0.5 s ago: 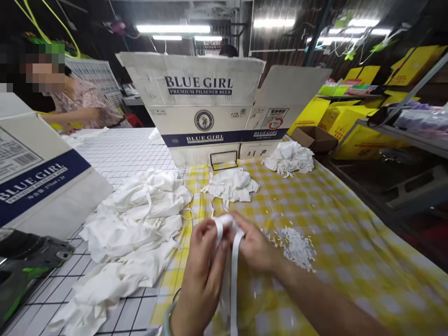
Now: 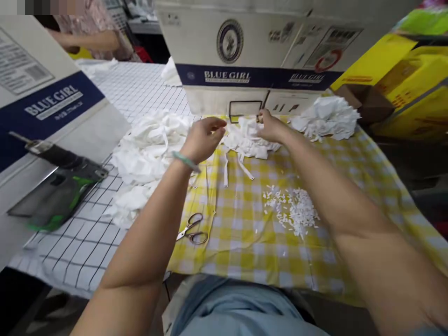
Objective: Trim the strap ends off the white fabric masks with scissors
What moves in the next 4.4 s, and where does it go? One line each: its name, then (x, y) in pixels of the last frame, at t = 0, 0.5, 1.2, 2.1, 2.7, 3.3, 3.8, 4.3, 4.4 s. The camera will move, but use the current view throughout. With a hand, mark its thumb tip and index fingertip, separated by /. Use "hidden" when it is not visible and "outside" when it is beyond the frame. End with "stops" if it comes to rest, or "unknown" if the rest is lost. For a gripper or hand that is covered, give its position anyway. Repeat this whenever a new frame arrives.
scissors with copper handles: (190, 230) (186, 238) (229, 255) (229, 255) (229, 255) (229, 255) (229, 255) (232, 254) (233, 253)
white fabric mask with straps: hidden hidden (163, 175) (145, 181) (158, 190) (185, 188) (134, 202) (180, 199) (171, 192)
left hand: (223, 132)/(226, 129) (162, 208)/(166, 207) (176, 181)/(171, 191) (125, 188)/(133, 188) unknown
right hand: (256, 127)/(255, 114) (193, 238)/(193, 235) (220, 216)/(211, 216) (170, 191)/(154, 171) (176, 181)/(165, 162) (194, 145)/(193, 144) (145, 176)/(145, 176) (240, 251)/(240, 252) (240, 251)/(242, 252)

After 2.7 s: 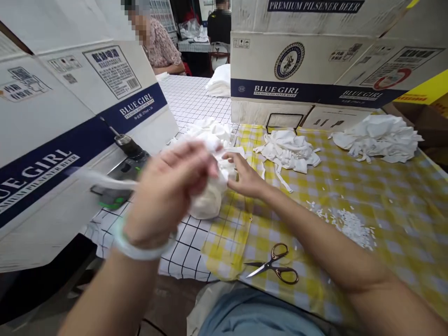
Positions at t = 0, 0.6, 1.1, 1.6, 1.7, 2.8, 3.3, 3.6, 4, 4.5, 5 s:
scissors with copper handles: (271, 265) (271, 265) (271, 265) (273, 263) (274, 262) (312, 252) (314, 251) (315, 251) (316, 252) (318, 253) (342, 264)
white fabric mask with straps: (210, 187) (260, 188) (195, 194) (241, 198) (234, 190) (260, 214) (263, 216) (263, 217) (263, 216) (266, 217) (280, 227)
right hand: (226, 181)/(219, 161) (265, 150)/(263, 149) (206, 172)/(205, 173) (281, 262)/(281, 262) (281, 261)/(282, 263) (295, 251)/(301, 243) (306, 265)/(327, 267) (305, 263)/(326, 269) (305, 263)/(329, 271) (309, 261)/(333, 275) (329, 262)/(344, 281)

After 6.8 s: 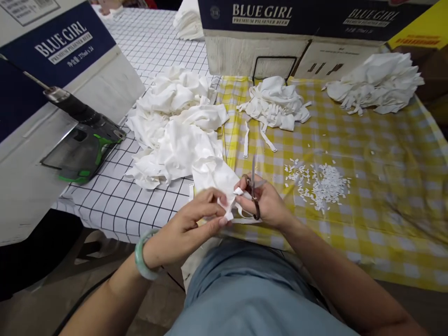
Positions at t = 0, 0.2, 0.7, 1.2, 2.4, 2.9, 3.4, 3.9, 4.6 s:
scissors with copper handles: (253, 193) (254, 178) (294, 189) (255, 171) (282, 203) (282, 203) (298, 213) (327, 211) outside
white fabric mask with straps: (218, 177) (230, 198) (224, 180) (236, 203) (223, 187) (223, 187) (232, 193) (228, 189) (280, 76)
left hand: (227, 217)/(230, 228) (241, 181)/(250, 194) (270, 183)/(278, 189) (257, 178)/(265, 189) (275, 188)/(282, 198) (277, 191)/(283, 199) (296, 197)/(303, 207) (273, 188)/(275, 199) (296, 56)/(302, 32)
right hand: (233, 203)/(241, 192) (234, 192)/(241, 187) (272, 193)/(272, 181) (243, 183)/(245, 181) (268, 211)/(291, 214) (270, 209)/(290, 216) (287, 213)/(305, 227) (296, 216)/(310, 200) (320, 39)/(345, 13)

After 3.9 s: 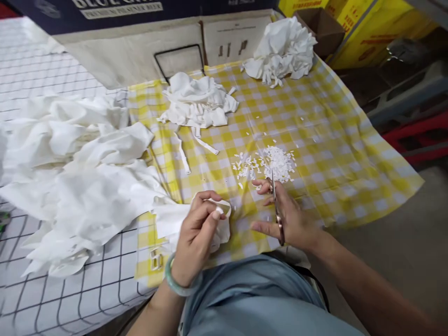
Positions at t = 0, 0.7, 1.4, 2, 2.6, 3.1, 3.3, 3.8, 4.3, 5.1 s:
scissors with copper handles: (276, 203) outside (179, 184) (146, 182) (150, 206) (214, 222) (220, 222) (227, 214) (197, 210) (157, 235)
white fabric mask with straps: (178, 220) (176, 73) (194, 95) stops
white fabric mask with straps: hidden hidden (109, 200) (82, 244) (101, 236) (135, 225) (142, 225) (152, 220) (147, 219) (114, 242)
left hand: (213, 208)/(220, 219) (132, 44)/(123, 5) (177, 222)/(173, 226) (93, 265)/(105, 257) (100, 264)/(134, 266) (182, 222)/(196, 236) (190, 221)/(203, 236) (194, 222)/(208, 235) (165, 248)/(179, 248) (115, 291)/(141, 286)
right hand: (250, 223)/(259, 198) (147, 10)/outside (170, 200)/(178, 192) (119, 232)/(133, 215) (126, 240)/(150, 220) (202, 250)/(224, 228) (209, 247)/(230, 229) (215, 231)/(233, 225) (187, 235)/(186, 221) (145, 270)/(148, 246)

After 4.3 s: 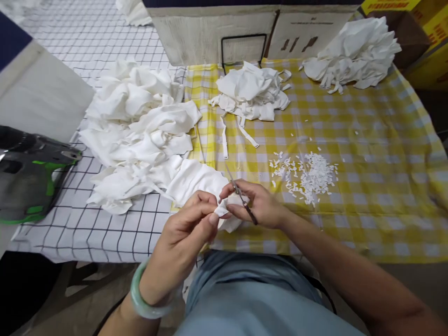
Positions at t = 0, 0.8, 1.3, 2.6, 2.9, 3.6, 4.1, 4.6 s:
scissors with copper handles: (239, 193) (209, 202) (203, 191) (252, 215) (263, 215) (327, 203) (272, 197) (207, 203)
white fabric mask with straps: (201, 187) (178, 196) (178, 191) (199, 188) (204, 189) (221, 188) (216, 203) (206, 199)
left hand: (218, 215)/(229, 219) (180, 234)/(194, 239) (183, 212)/(199, 220) (235, 209)/(237, 226) (251, 205)/(260, 219) (284, 200)/(286, 219) (192, 205)/(207, 196) (182, 199)/(192, 197)
right hand: (228, 212)/(227, 200) (198, 227)/(197, 210) (185, 217)/(198, 215) (241, 240)/(266, 230) (251, 233)/(277, 230) (309, 214)/(297, 211) (245, 210)/(250, 207) (190, 216)/(201, 201)

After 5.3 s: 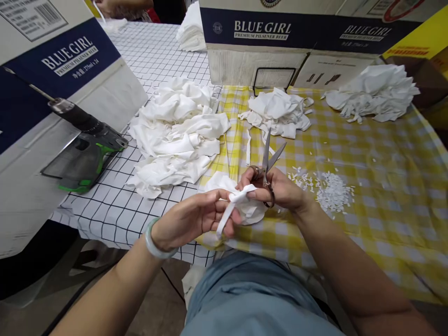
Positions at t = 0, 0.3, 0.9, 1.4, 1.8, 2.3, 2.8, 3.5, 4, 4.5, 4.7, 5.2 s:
scissors with copper handles: (266, 170) (269, 162) (245, 148) (260, 183) (270, 215) (270, 217) (270, 216) (319, 225) (265, 211) (356, 28) (332, 87) (286, 156)
white fabric mask with straps: (237, 199) (246, 199) (244, 198) (239, 209) (227, 197) (227, 197) (227, 197) (235, 202) (228, 206) (284, 80) (280, 107) (280, 107)
left hand: (223, 201)/(233, 204) (219, 207)/(220, 203) (230, 214)/(232, 225) (229, 193)/(238, 200) (254, 203)/(262, 213) (256, 207)/(263, 216) (259, 208)/(267, 216) (297, 212)/(299, 224) (224, 215)/(224, 197) (286, 70)/(289, 68) (294, 111)/(289, 103) (272, 150)/(273, 142)
right hand: (248, 196)/(247, 190) (250, 182)/(249, 176) (231, 170)/(235, 170) (236, 198)/(249, 196) (259, 239)/(282, 231) (258, 239)/(280, 231) (261, 236)/(282, 232) (298, 230)/(311, 239) (251, 224)/(260, 212) (318, 69)/(333, 69) (309, 104)/(315, 108) (272, 163)/(278, 163)

